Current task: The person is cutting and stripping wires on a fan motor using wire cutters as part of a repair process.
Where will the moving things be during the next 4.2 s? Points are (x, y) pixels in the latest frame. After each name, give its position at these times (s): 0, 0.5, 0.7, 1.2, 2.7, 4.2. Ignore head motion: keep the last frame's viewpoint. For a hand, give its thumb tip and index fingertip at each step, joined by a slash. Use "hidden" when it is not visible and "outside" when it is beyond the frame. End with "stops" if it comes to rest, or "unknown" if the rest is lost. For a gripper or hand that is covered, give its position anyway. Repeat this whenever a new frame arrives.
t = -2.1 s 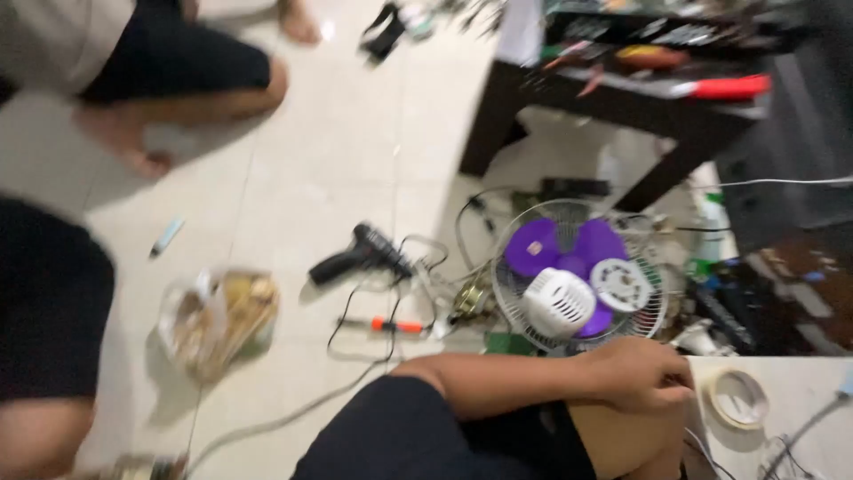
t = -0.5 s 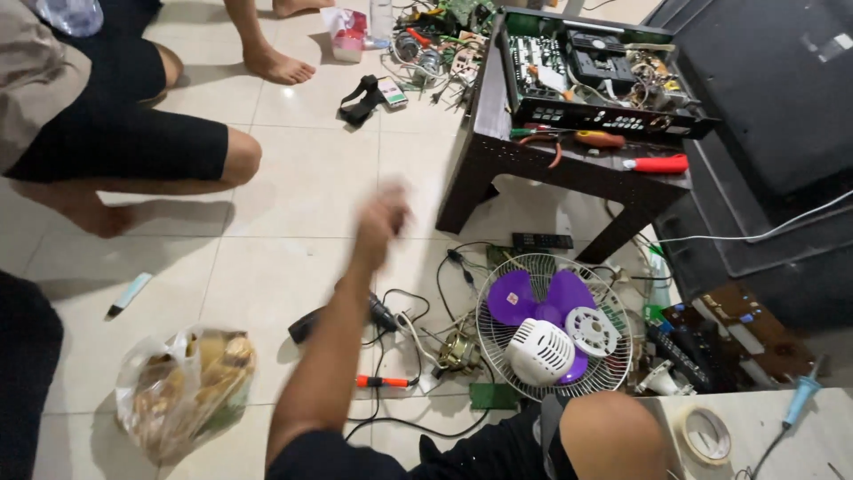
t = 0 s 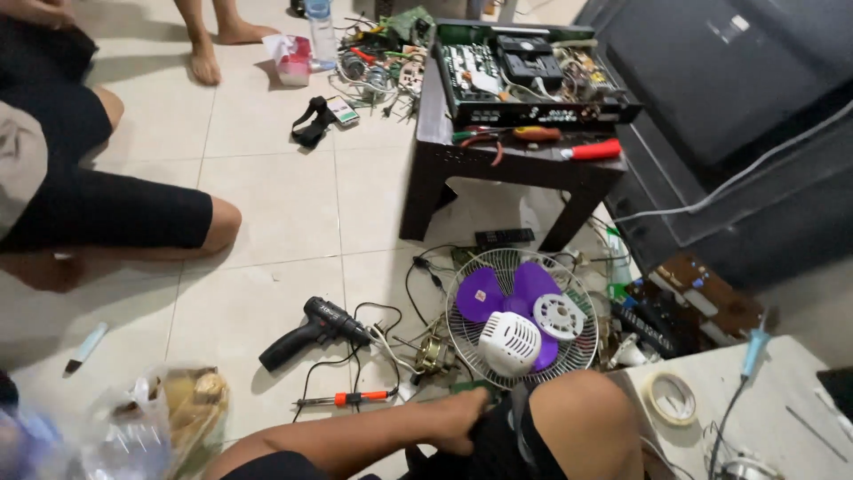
left hand: (463, 449)/(480, 412) (436, 449)/(419, 431) (419, 442)/(404, 424) (432, 453)/(415, 425) (435, 428)/(427, 422) (423, 419)/(428, 410)

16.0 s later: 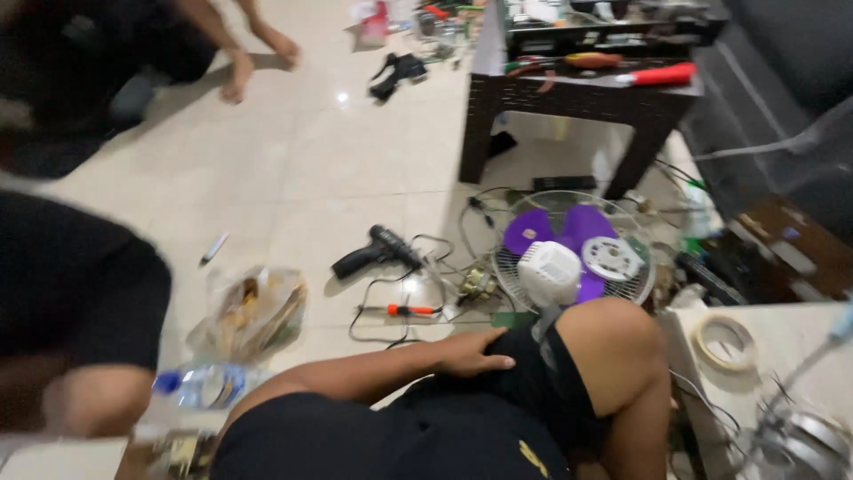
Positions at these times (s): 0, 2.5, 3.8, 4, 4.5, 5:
left hand: (516, 368)/(507, 329) (413, 359)/(436, 341) outside outside outside outside

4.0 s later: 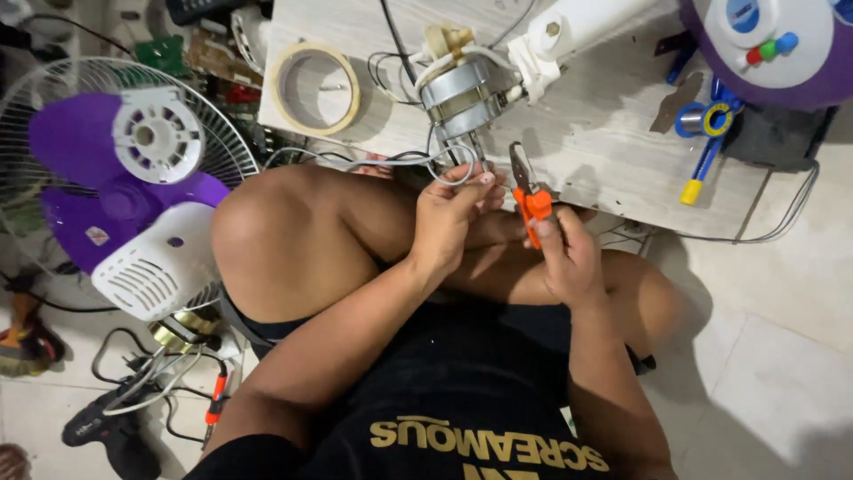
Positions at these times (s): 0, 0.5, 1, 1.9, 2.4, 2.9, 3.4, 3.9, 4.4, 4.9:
orange-handled pliers: (530, 199) (531, 188) (535, 183) (532, 168) (590, 206) (565, 207) (561, 209) (544, 196) (540, 190) (592, 200)
left hand: (492, 180)/(485, 171) (492, 186)/(485, 172) (489, 184)/(483, 170) (487, 182)/(483, 168) (474, 150)/(473, 151) (470, 153)/(486, 151) (459, 174)/(470, 167) (448, 154)/(450, 145) (467, 168)/(468, 160) (486, 167)/(478, 147)
right hand: (543, 222)/(535, 232) (546, 201)/(548, 220) (537, 193)/(550, 204) (535, 184)/(556, 195) (602, 217)/(570, 210) (563, 229)/(544, 207) (558, 227)/(542, 220) (537, 217)/(520, 207) (535, 219)/(524, 194) (589, 223)/(572, 237)

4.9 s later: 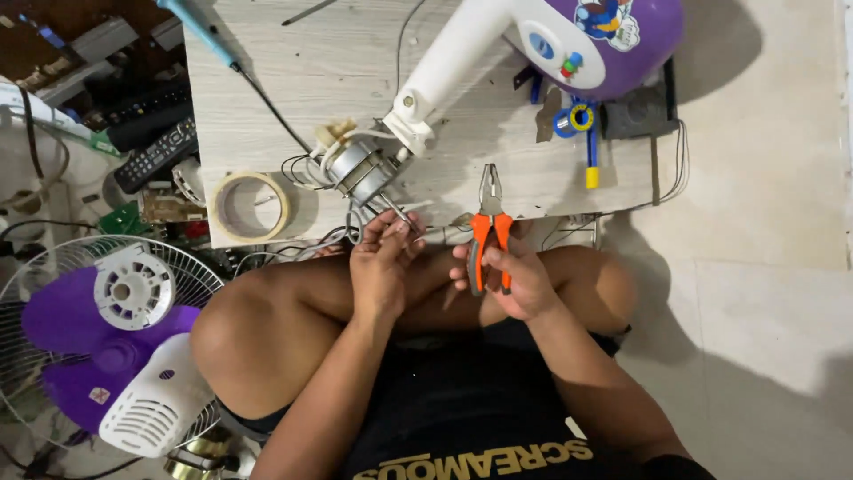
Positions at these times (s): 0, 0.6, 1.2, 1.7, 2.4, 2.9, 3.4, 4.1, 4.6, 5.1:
orange-handled pliers: (490, 227) (452, 201) (423, 198) (429, 201) (425, 195) (429, 201) (431, 204) (424, 193) stops
left hand: (401, 227)/(391, 214) (403, 228)/(387, 212) (411, 238)/(389, 219) (415, 231)/(393, 219) (411, 225)/(396, 221) (418, 237)/(400, 228) (405, 165)/(388, 122) (379, 152)/(369, 120) (376, 148)/(366, 118) (374, 144)/(366, 115)
right hand: (494, 246)/(488, 262) (452, 219)/(462, 207) (436, 203)/(436, 192) (443, 212)/(440, 200) (453, 216)/(440, 194) (459, 207)/(445, 196) (457, 206)/(450, 195) (448, 209)/(432, 195) (445, 204)/(430, 191) (431, 220)/(423, 206)

